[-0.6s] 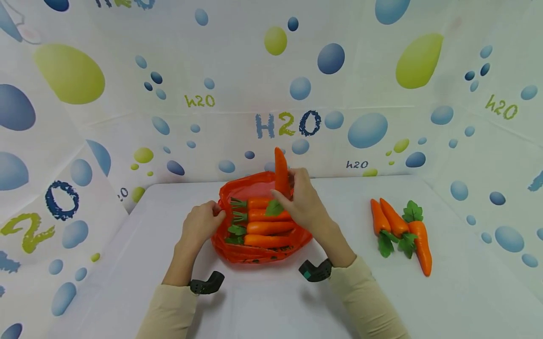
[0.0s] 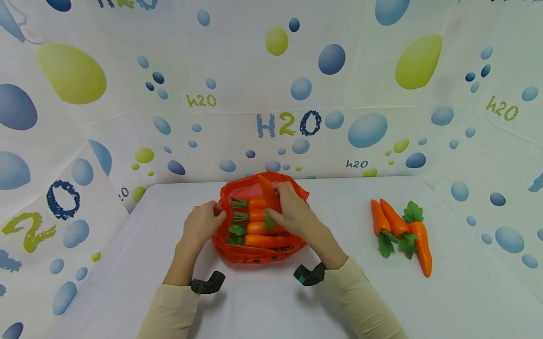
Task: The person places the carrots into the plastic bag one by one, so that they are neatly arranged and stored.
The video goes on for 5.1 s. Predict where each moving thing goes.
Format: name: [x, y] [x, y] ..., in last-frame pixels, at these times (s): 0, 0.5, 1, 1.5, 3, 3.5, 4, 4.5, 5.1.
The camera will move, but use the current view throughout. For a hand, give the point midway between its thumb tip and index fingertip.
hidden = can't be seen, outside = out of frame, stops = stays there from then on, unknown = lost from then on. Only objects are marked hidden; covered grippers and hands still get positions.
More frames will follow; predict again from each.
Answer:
orange toy carrot with green leaves: [270, 194] [265, 198] [266, 205] [265, 221] [268, 228] stops
right hand: [263, 200] [267, 207] [271, 212] [271, 224] [271, 215] [279, 207] [288, 201] stops

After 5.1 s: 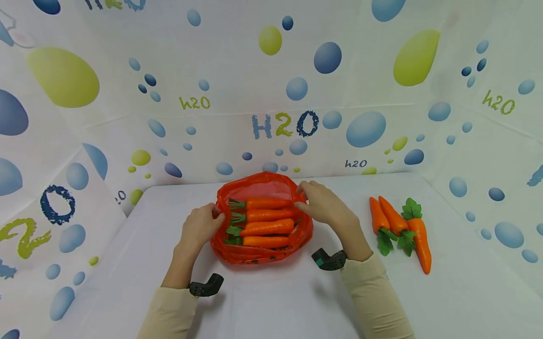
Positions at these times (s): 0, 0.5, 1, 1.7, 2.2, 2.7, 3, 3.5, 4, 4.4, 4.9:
right hand: [290, 200] [289, 201] [289, 201] [289, 202] [288, 203] [287, 203] [284, 201] [301, 192] [333, 185] [344, 192] [351, 198]

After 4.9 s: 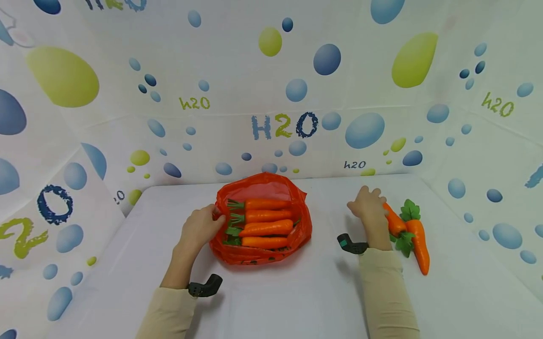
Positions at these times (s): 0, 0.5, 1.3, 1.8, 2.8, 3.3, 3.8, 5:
orange toy carrot with green leaves: hidden hidden [363, 218] [358, 210] [344, 182] [335, 173] [332, 169] [325, 163]
right hand: [350, 199] [353, 203] [356, 212] [354, 218] [341, 195] [333, 185] [330, 182] [322, 177]

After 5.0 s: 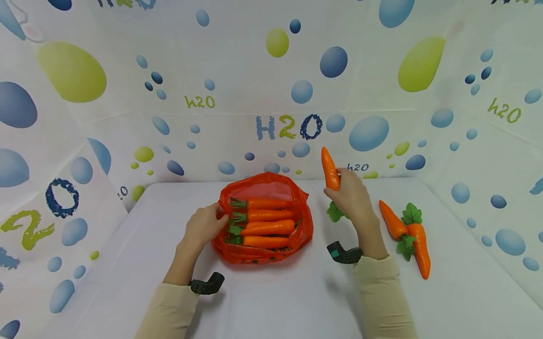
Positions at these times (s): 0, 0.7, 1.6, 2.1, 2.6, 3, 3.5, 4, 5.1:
orange toy carrot with green leaves: [330, 169] [318, 165] [299, 166] [292, 169] [290, 171] [289, 171] [284, 173] [277, 172] [263, 190]
right hand: [325, 180] [312, 176] [292, 175] [288, 178] [285, 180] [285, 181] [281, 182] [273, 183] [264, 198]

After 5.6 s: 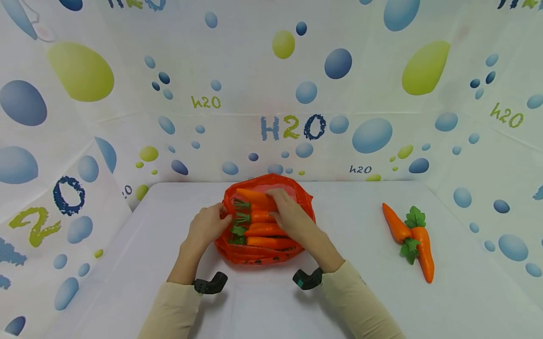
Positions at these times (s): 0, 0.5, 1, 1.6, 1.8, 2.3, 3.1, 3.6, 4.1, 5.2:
orange toy carrot with green leaves: [259, 199] [263, 202] [265, 206] [269, 216] [269, 216] [270, 216] [275, 216] stops
right hand: [261, 204] [269, 207] [272, 210] [275, 216] [274, 216] [274, 211] [290, 193] [307, 185] [322, 183] [351, 187]

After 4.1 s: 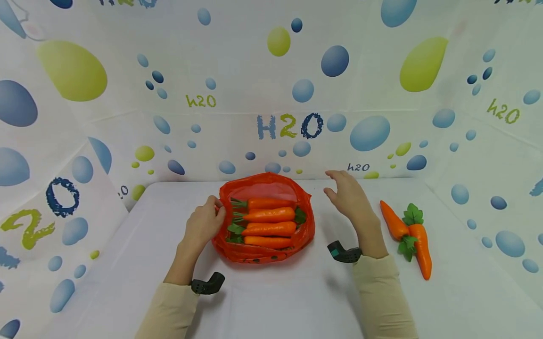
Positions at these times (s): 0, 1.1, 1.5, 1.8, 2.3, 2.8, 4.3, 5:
orange toy carrot with green leaves: [394, 221] [394, 221] [394, 221] [394, 221] hidden hidden [376, 219] [374, 209]
right hand: [319, 182] [348, 186] [355, 192] [360, 196] [365, 203] [371, 208] [370, 221] [367, 213]

